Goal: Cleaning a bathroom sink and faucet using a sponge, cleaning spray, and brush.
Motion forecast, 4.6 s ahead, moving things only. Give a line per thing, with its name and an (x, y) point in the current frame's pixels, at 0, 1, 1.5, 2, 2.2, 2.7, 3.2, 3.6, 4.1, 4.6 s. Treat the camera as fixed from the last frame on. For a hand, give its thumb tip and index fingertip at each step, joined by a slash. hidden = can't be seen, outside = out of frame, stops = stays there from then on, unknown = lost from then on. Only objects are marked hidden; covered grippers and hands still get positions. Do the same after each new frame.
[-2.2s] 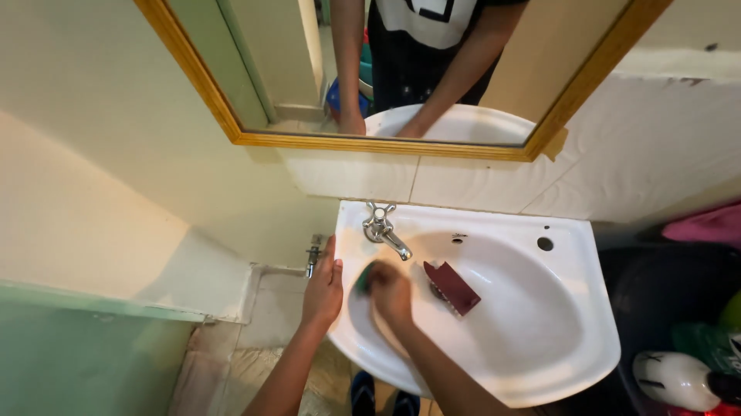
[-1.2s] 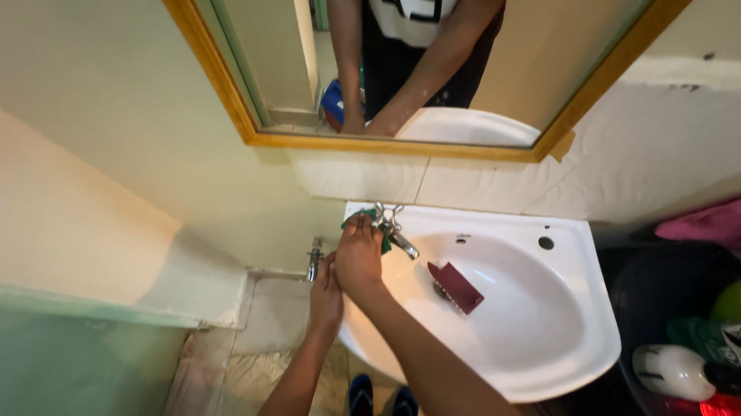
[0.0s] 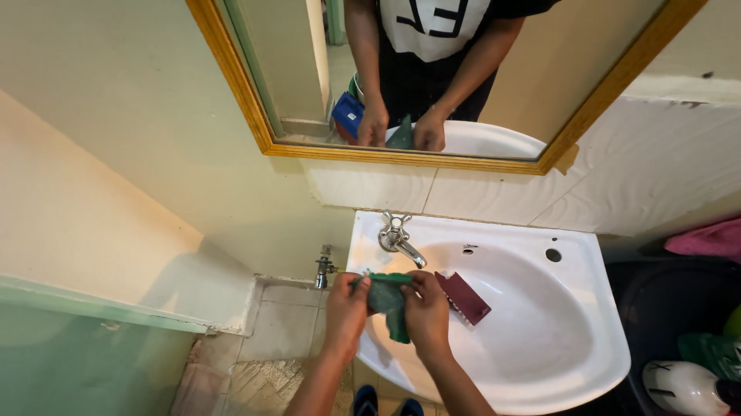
green scouring sponge: (388, 303) (376, 236) (376, 238) (378, 234) (379, 220) (380, 220) (377, 230) (371, 252) (376, 241) (374, 250)
left hand: (371, 278)/(367, 280) (354, 272)/(348, 260) (357, 277)/(354, 264) (356, 285)/(352, 275) (349, 282)/(348, 275) (347, 282)/(349, 275) (345, 287)/(344, 278) (343, 283)/(350, 278) stops
right hand: (406, 286)/(408, 275) (351, 265)/(371, 240) (334, 259)/(370, 236) (331, 261)/(372, 239) (333, 247)/(373, 229) (332, 249)/(374, 227) (336, 256)/(372, 234) (335, 277)/(370, 251) (330, 265)/(371, 241) (344, 280)/(375, 250)

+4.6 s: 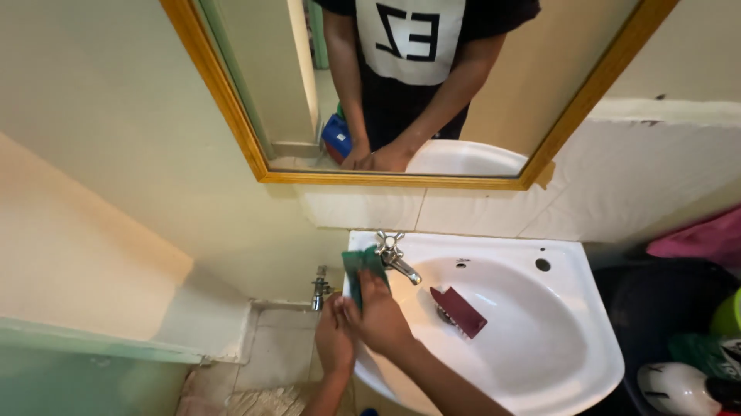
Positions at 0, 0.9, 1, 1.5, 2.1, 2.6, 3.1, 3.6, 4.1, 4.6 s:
green scouring sponge: (364, 268) (354, 258) (362, 268) (357, 237) (362, 262) (392, 280) (412, 240) (417, 242) (413, 250) (404, 249)
right hand: (335, 300)/(364, 267) (351, 296)/(356, 262) (356, 305)/(362, 272) (326, 268)/(351, 238) (336, 290)/(356, 256) (420, 296)/(397, 274) (428, 271)/(406, 235) (436, 269)/(415, 243) (419, 285)/(411, 248) (385, 296)/(409, 259)

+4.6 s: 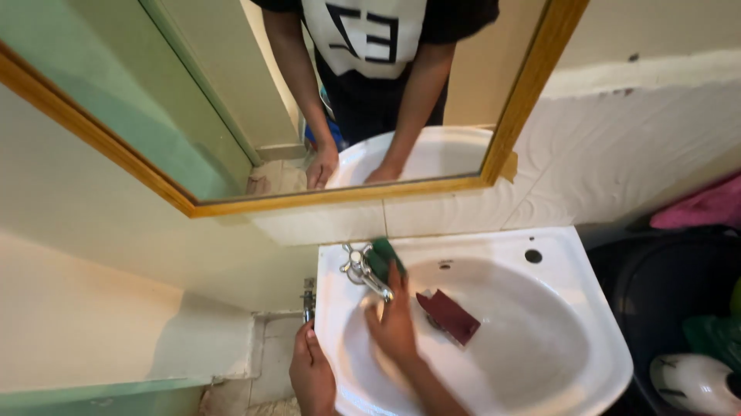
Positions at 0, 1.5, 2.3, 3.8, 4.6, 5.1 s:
green scouring sponge: (386, 258) (437, 280) (537, 315) (397, 305) (408, 306) (431, 338)
maroon scrub brush: (448, 317) (390, 365) (376, 340) (347, 331) stops
left hand: (309, 334)/(312, 324) (372, 382)/(384, 345) (369, 366)/(367, 327) (356, 347)/(339, 322) (356, 349)/(341, 324) (361, 347)/(345, 320)
right hand: (370, 310)/(392, 269) (441, 295)/(441, 287) (526, 305)/(533, 301) (416, 321)/(415, 316) (408, 318)/(405, 309) (445, 356)/(441, 360)

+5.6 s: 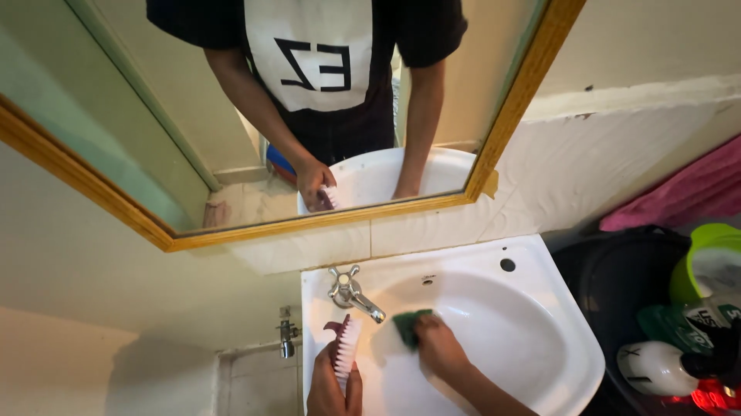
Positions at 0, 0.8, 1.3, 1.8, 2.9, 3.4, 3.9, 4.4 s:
green scouring sponge: (410, 327) (455, 303) (427, 339) (419, 332) (411, 324) (464, 316) (467, 311) (363, 338)
right hand: (425, 345)/(415, 343) (452, 314)/(451, 314) (427, 348)/(430, 339) (428, 339)/(426, 334) (417, 363)/(416, 333) (464, 361)/(468, 347) (463, 348)/(469, 337) (351, 378)/(349, 351)

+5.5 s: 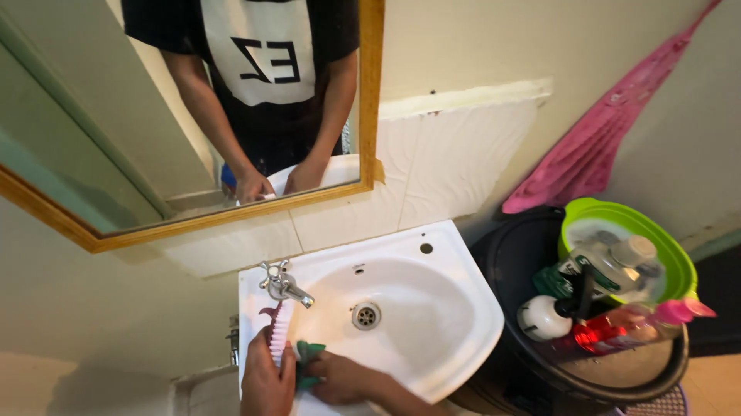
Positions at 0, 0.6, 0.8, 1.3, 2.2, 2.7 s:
green scouring sponge: (308, 363) (406, 321) stops
maroon scrub brush: (278, 333) (318, 342) (316, 342) (313, 334) (313, 340) (309, 343)
white spray bottle with black trigger: (552, 315) (552, 315) (553, 312) (534, 293) (482, 281) (440, 306)
left hand: (288, 345)/(267, 326) (318, 357)/(310, 326) (316, 354)/(312, 325) (314, 349)/(308, 321) (315, 358)/(305, 331) (309, 357)/(301, 329)
right hand: (315, 387)/(311, 374) (466, 344)/(472, 325) (546, 320)/(584, 301) (543, 294)/(562, 289) (493, 248)/(485, 247) (412, 283)/(415, 264)

